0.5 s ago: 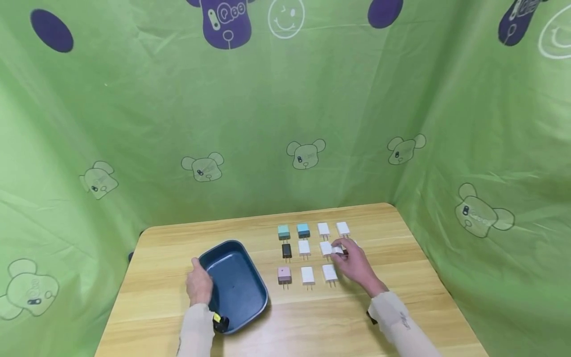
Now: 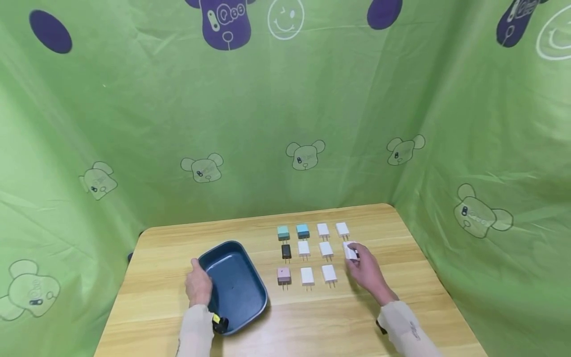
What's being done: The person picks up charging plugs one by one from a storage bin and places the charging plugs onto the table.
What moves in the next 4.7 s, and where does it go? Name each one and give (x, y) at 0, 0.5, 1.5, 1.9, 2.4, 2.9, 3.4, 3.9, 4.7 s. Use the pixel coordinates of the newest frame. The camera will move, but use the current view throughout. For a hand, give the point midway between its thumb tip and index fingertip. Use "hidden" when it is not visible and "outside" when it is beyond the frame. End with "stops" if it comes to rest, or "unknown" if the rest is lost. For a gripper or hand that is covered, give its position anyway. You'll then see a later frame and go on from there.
small white charging plug: (352, 254) (355, 262) (355, 271) (354, 274) stops
right hand: (361, 252) (366, 260) (365, 267) (365, 272) stops

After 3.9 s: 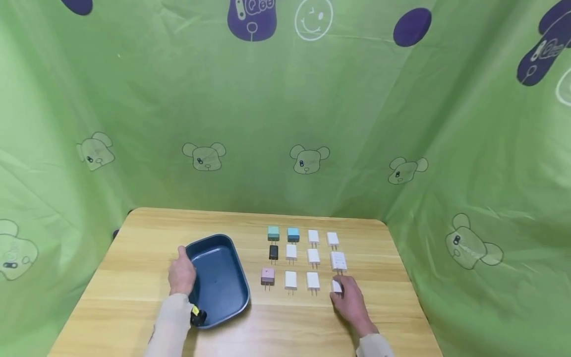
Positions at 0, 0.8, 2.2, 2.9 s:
left hand: (204, 257) (203, 258) (204, 259) (201, 240)
right hand: (347, 283) (347, 282) (362, 259) (356, 251)

